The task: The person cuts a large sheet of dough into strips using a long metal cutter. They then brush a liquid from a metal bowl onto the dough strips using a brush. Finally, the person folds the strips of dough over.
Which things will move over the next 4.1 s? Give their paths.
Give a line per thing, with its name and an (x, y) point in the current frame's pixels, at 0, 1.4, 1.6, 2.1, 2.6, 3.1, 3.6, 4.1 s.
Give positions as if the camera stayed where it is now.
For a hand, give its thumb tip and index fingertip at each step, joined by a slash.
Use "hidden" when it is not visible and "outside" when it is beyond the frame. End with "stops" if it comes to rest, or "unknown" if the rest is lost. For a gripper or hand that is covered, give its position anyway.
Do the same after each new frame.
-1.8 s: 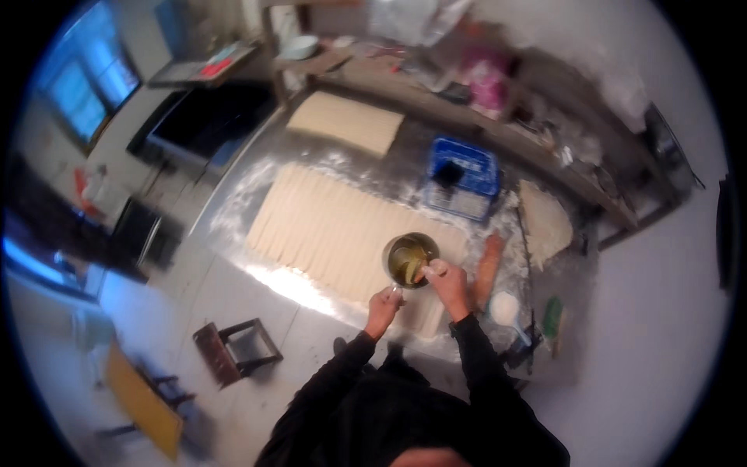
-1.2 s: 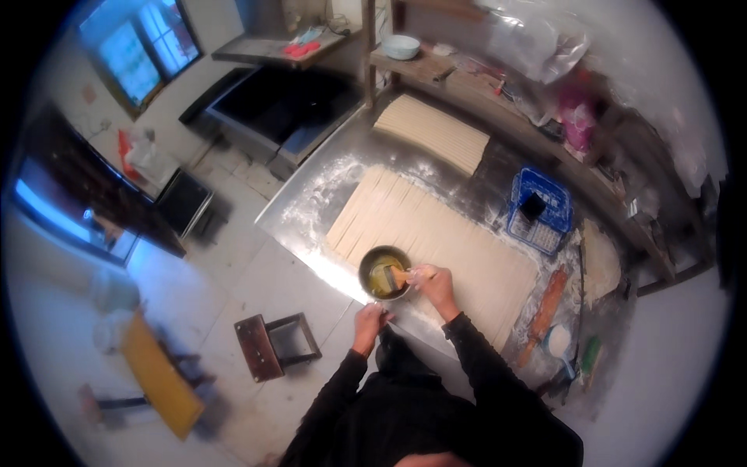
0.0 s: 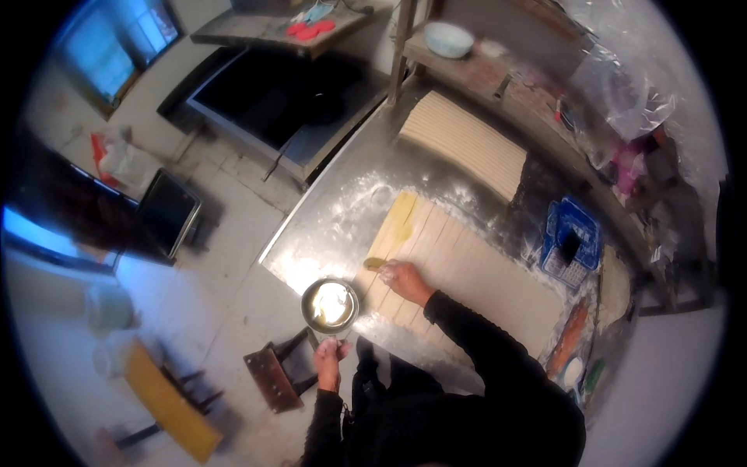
small metal pot with handle: (330, 306) (328, 306) (337, 304) (333, 306) (322, 311) (334, 304) (351, 300) (333, 311)
wooden-handled pastry brush: (379, 266) (424, 222) (433, 211) (416, 243) (409, 263) (427, 241) (413, 281) (382, 314)
left hand: (332, 339)/(340, 346) (331, 339)/(338, 345) (339, 338)/(346, 344) (333, 339)/(341, 346) (323, 344)/(329, 350) (335, 339)/(341, 346) (351, 333)/(357, 341) (335, 346)/(343, 352)
right hand: (387, 272)/(382, 269) (431, 217)/(432, 215) (435, 221)/(435, 217) (415, 259)/(411, 249) (414, 260)/(413, 257) (430, 245)/(426, 236) (419, 277)/(416, 279) (392, 318)/(387, 309)

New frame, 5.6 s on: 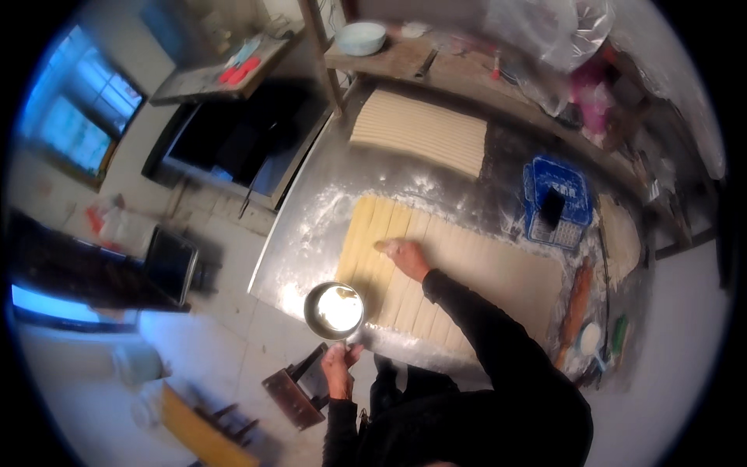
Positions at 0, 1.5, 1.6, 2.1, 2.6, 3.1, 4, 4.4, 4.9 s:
small metal pot with handle: (334, 311) (341, 320) (337, 325) (340, 330) (379, 321) (406, 310) (375, 331) (371, 337) (345, 355)
wooden-handled pastry brush: (386, 246) (423, 261) (429, 236) (431, 270) (401, 322) (427, 314) (429, 267) (435, 259) (428, 253)
left hand: (340, 345)/(347, 349) (344, 356)/(352, 362) (341, 360)/(349, 366) (340, 366)/(348, 369) (372, 355)/(377, 361) (398, 344)/(403, 351) (378, 365)/(386, 369) (371, 371)/(379, 376) (349, 384)/(357, 391)
right hand: (389, 244)/(385, 237) (425, 257)/(423, 257) (425, 252)/(423, 249) (431, 275)/(428, 271) (420, 323)/(417, 317) (442, 314)/(438, 310) (430, 279)/(424, 272) (434, 273)/(427, 267) (435, 264)/(433, 255)

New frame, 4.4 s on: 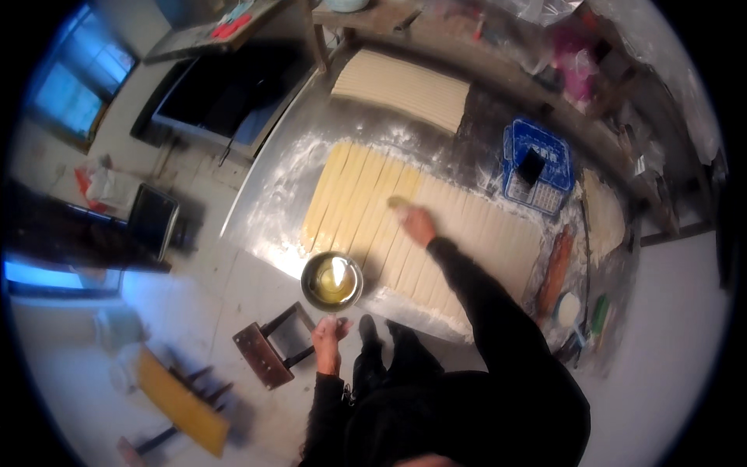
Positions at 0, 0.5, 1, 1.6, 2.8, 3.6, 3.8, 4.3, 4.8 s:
small metal pot with handle: (331, 281) (305, 301) (315, 294) (331, 279) (342, 284) (330, 298) (338, 297) (371, 291) (385, 288)
wooden-handled pastry brush: (400, 207) (393, 200) (399, 190) (357, 245) (386, 272) (404, 239) (388, 284) (381, 314) (417, 291)
left hand: (331, 318)/(339, 325) (309, 332)/(317, 340) (316, 329)/(324, 337) (334, 317)/(344, 320) (344, 320)/(352, 327) (329, 336)/(336, 341) (334, 333)/(341, 339) (359, 326)/(364, 334) (373, 321)/(377, 330)
right hand: (398, 220)/(392, 214) (400, 211)/(398, 203) (400, 204)/(396, 198) (358, 237)/(361, 234) (389, 265)/(387, 260) (404, 256)/(403, 248) (397, 286)/(395, 278) (389, 321)/(380, 316) (443, 282)/(434, 280)

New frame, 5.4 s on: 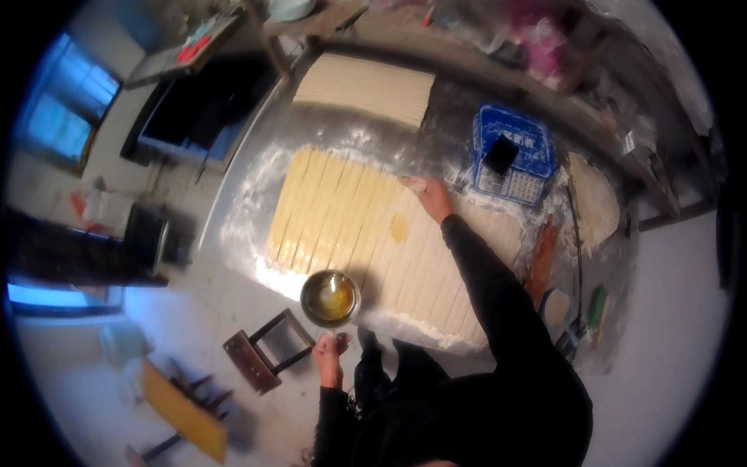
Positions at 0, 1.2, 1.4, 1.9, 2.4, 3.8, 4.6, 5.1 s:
small metal pot with handle: (330, 298) (311, 316) (309, 319) (307, 320) (321, 310) (334, 309) (341, 317) (381, 311)
wooden-handled pastry brush: (411, 183) (399, 244) (385, 264) (352, 288) (386, 212) (425, 229) (403, 290) (391, 321)
left hand: (331, 331)/(340, 340) (309, 351)/(317, 356) (309, 353)/(317, 358) (311, 352)/(319, 358) (325, 344)/(334, 349) (334, 345)/(343, 350) (336, 351)/(343, 355) (371, 343)/(377, 352)
right hand: (415, 189)/(411, 184) (399, 239)/(399, 240) (386, 275)/(381, 264) (360, 287)/(355, 278) (381, 223)/(377, 216) (424, 248)/(418, 237) (415, 294)/(413, 291) (398, 324)/(397, 318)

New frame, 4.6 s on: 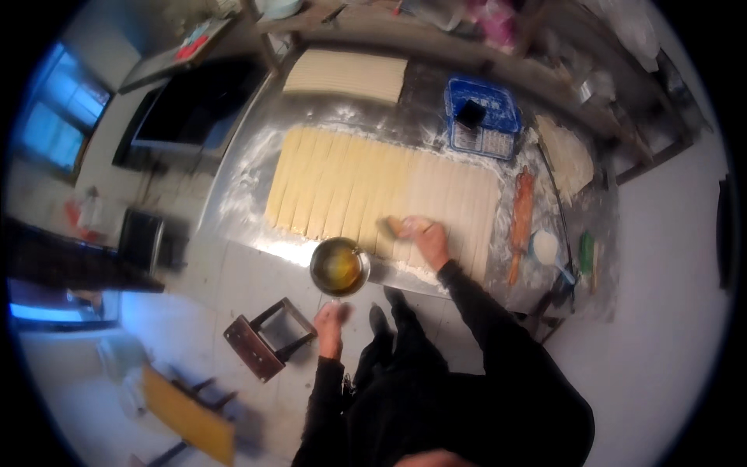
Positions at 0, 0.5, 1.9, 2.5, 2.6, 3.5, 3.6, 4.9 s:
small metal pot with handle: (340, 267) (377, 254) (363, 261) (351, 278) (347, 284) (357, 271) (362, 267) (394, 256)
wooden-handled pastry brush: (396, 228) (388, 255) (419, 177) (421, 228) (421, 203) (413, 211) (437, 177) (437, 234)
left hand: (337, 302)/(345, 307) (371, 288)/(378, 298) (366, 294)/(375, 301) (348, 313)/(356, 322) (345, 316)/(352, 325) (358, 306)/(366, 314) (362, 301)/(370, 309) (388, 288)/(393, 299)
right hand: (407, 228)/(405, 228) (395, 256)/(394, 252) (421, 191)/(416, 187) (423, 219)/(420, 217) (422, 207)/(418, 202) (416, 207)/(414, 208) (437, 177)/(434, 175) (451, 232)/(446, 230)

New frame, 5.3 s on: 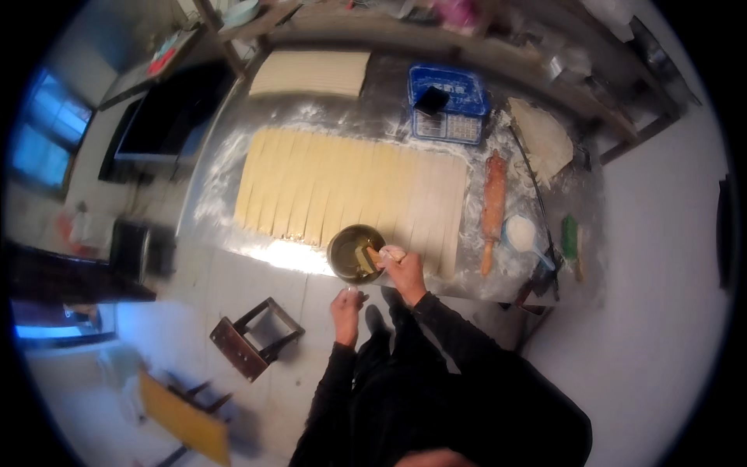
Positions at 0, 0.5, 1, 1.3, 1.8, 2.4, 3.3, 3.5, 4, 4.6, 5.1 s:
small metal pot with handle: (356, 255) (338, 272) (332, 272) (338, 268) (347, 253) (351, 248) (350, 269) (352, 268) (370, 259) (389, 248) (380, 253)
wooden-handled pastry brush: (372, 257) (403, 226) (380, 257) (418, 188) (410, 215) (414, 202) (406, 244) (405, 254) (420, 248) (429, 243) (446, 186)
left hand: (353, 288)/(360, 297) (335, 305)/(343, 311) (332, 304)/(341, 313) (334, 302)/(342, 310) (347, 286)/(355, 294) (355, 281)/(365, 289) (347, 303)/(355, 313) (347, 303)/(355, 311) (365, 294)/(370, 304) (384, 282)/(389, 291) (379, 286)/(386, 293)
right hand: (384, 253)/(383, 252) (415, 220)/(412, 219) (385, 268)/(380, 258) (421, 182)/(418, 179) (417, 209)/(417, 209) (416, 206)/(410, 197) (403, 262)/(400, 253) (414, 253)/(411, 247) (437, 246)/(434, 243) (451, 237)/(446, 234) (446, 181)/(446, 180)

